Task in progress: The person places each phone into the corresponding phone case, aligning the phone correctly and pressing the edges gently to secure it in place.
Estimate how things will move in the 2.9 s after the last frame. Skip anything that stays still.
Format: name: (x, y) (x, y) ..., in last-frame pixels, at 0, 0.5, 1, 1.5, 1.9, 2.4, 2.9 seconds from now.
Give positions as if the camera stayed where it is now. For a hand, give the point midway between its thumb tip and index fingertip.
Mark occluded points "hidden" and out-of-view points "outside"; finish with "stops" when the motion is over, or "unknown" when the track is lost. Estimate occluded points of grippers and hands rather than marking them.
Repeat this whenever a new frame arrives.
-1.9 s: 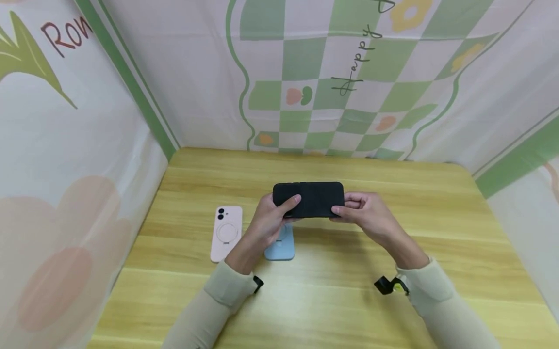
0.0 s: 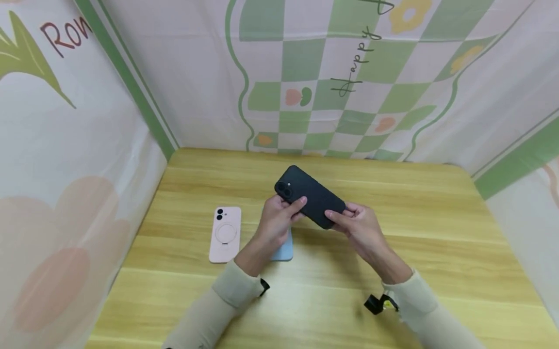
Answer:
phone in black case: (311, 197) (325, 218) (328, 230) (328, 233) (328, 236) stops
left hand: (317, 196) (333, 215) (337, 220) (337, 224) (332, 227) (327, 230) (327, 230)
right hand: (338, 209) (345, 214) (350, 229) (348, 230) stops

